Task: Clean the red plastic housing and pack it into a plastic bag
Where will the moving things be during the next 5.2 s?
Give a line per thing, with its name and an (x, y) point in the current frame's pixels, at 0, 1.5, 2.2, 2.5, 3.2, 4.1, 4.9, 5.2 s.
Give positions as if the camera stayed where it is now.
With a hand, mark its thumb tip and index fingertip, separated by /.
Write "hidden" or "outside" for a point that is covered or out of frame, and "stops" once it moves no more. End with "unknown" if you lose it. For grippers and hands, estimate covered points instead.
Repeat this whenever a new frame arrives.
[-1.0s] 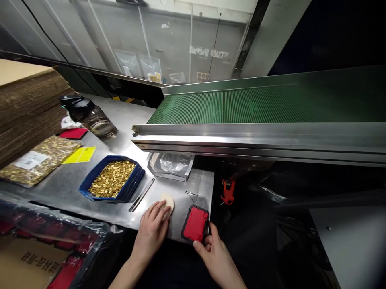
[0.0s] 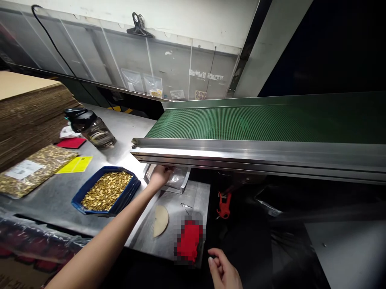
red plastic housing with black trim: (189, 242) (189, 242) (189, 242) (189, 242) (189, 242) (193, 235) (205, 278) (207, 265)
small clear plastic bag: (173, 175) (196, 244) (199, 236) (217, 241) (193, 248) (170, 276) (187, 245) (196, 237)
left hand: (176, 167)/(174, 167) (187, 217)/(187, 231) (194, 224)/(192, 223) (211, 244)/(206, 252) (181, 239)/(183, 237) (164, 260)/(148, 283) (195, 255)/(192, 268) (190, 251)/(193, 259)
right hand: (209, 256)/(206, 255) (200, 245)/(200, 276) (203, 244)/(206, 252) (203, 250)/(208, 260) (212, 257)/(209, 257) (197, 247)/(195, 247) outside (214, 276)/(211, 281)

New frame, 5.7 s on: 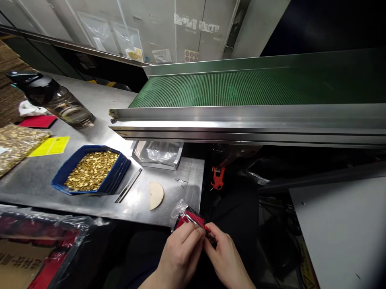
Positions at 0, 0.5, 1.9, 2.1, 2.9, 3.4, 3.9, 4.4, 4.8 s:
red plastic housing with black trim: (192, 222) (184, 222) (165, 227) (157, 225) (175, 263) (166, 267) (173, 251) (180, 263) (170, 269)
small clear plastic bag: (182, 215) (183, 214) (171, 228) (166, 226) (189, 258) (172, 262) (180, 252) (184, 267) (172, 267)
left hand: (201, 239)/(210, 239) (179, 215)/(181, 219) (152, 227)/(155, 215) unknown
right hand: (202, 237)/(201, 242) (192, 224)/(187, 225) (195, 234)/(192, 216) (195, 237)/(192, 219) (190, 234)/(189, 241) (190, 262)/(180, 233) (182, 248)/(181, 245) (194, 268)/(191, 261) (189, 268)/(185, 241)

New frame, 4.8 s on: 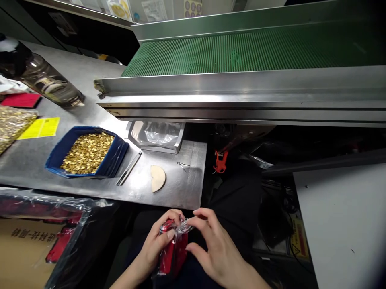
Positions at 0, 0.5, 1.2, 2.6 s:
red plastic housing with black trim: (173, 250) (181, 236) (173, 232) (186, 253)
small clear plastic bag: (174, 246) (183, 231) (173, 235) (190, 253)
left hand: (173, 230)/(179, 229) (182, 255)/(184, 219) (159, 196)/(176, 196) (187, 260)/(187, 250)
right hand: (192, 245)/(186, 222) (185, 232)/(190, 240) (191, 226)/(187, 232) (199, 225)/(191, 237)

